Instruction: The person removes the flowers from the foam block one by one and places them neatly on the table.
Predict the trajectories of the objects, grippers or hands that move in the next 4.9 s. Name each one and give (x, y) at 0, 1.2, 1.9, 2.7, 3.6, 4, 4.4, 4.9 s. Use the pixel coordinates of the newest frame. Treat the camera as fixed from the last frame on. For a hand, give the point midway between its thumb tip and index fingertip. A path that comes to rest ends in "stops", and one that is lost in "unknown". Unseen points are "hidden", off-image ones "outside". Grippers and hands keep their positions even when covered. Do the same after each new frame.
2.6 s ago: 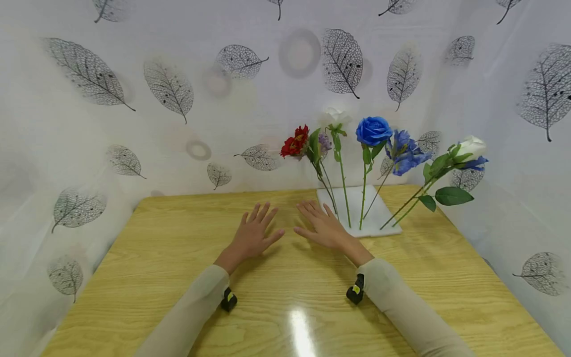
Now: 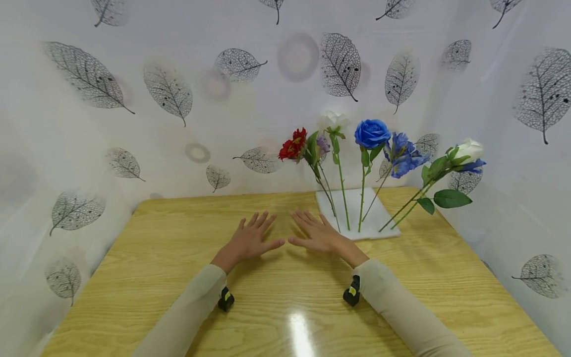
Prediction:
white foam block: (356, 214) (356, 214) (356, 214) (355, 214) (339, 216) (313, 219) (286, 219) (263, 220)
small blue rose: (436, 184) (436, 184) (436, 184) (422, 177) (406, 177) (376, 179) (345, 177) (317, 175)
white rose with dark leaves: (434, 181) (434, 181) (434, 181) (433, 181) (415, 183) (383, 183) (350, 180) (318, 182)
blue iris: (395, 168) (395, 168) (395, 168) (392, 168) (373, 169) (340, 172) (309, 172) (279, 171)
right hand: (290, 225) (341, 244) (407, 231) (387, 218) (370, 222) (343, 226) (316, 225) (292, 226)

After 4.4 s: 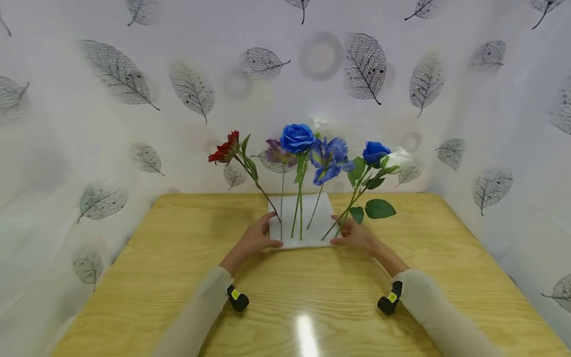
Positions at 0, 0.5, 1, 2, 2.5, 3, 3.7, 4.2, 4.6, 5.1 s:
white foam block: (302, 220) (278, 220) (263, 217) stops
small blue rose: (364, 180) (335, 178) (315, 178) (314, 177) (314, 177) (310, 174) (311, 174) (312, 174) (307, 174) (298, 174)
white rose with dark leaves: (369, 184) (336, 184) (316, 184) stops
blue iris: (327, 174) (296, 172) (277, 171) stops
left hand: (279, 228) (254, 228) (237, 226) stops
right hand: (331, 228) (307, 228) (290, 228) (297, 220) (297, 217) (296, 212) (297, 212) (297, 212) (293, 213) (290, 226)

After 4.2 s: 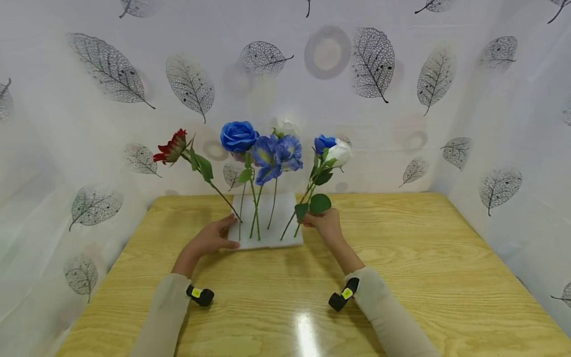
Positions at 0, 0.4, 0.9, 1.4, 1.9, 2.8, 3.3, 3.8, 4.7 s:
small blue rose: (316, 175) (311, 175) (301, 175) (309, 176) (316, 172) (329, 168) (331, 185) (324, 203) (314, 220)
right hand: (301, 214) (297, 215) (294, 229) (293, 226) (297, 220) (316, 218) (326, 231) (328, 243) (319, 253)

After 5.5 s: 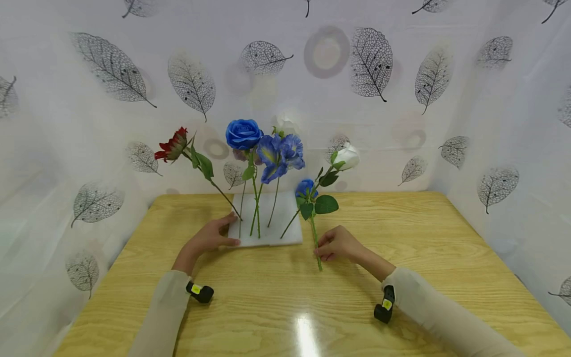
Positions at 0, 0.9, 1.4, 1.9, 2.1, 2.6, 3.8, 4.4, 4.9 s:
right hand: (316, 251) (317, 250) (317, 250) (312, 231) (304, 223) (296, 218) (287, 220) stops

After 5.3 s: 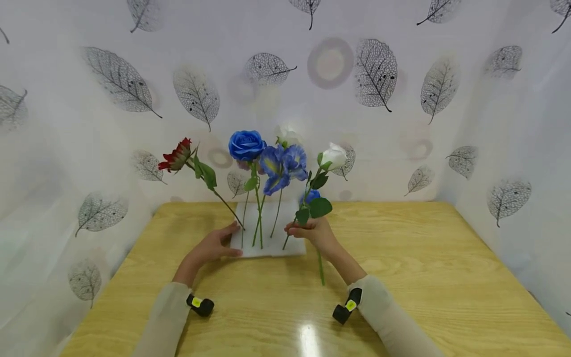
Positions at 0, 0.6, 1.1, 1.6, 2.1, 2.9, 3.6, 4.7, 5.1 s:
white rose with dark leaves: (313, 185) (312, 183) (324, 176) (337, 168) (341, 169) (341, 196) (343, 212) (340, 230) (340, 232)
right hand: (288, 230) (291, 225) (301, 215) (314, 204) (324, 206) (341, 231) (345, 243) (343, 253) (343, 255)

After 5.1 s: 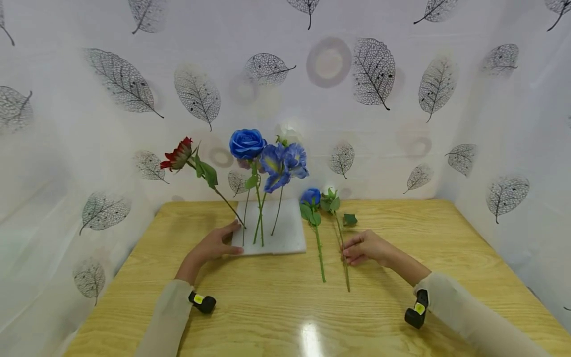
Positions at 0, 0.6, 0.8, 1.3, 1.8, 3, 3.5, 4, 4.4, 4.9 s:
right hand: (343, 252) (344, 255) (344, 254) (345, 251) (342, 242) (288, 212) (280, 212) (276, 214) stops

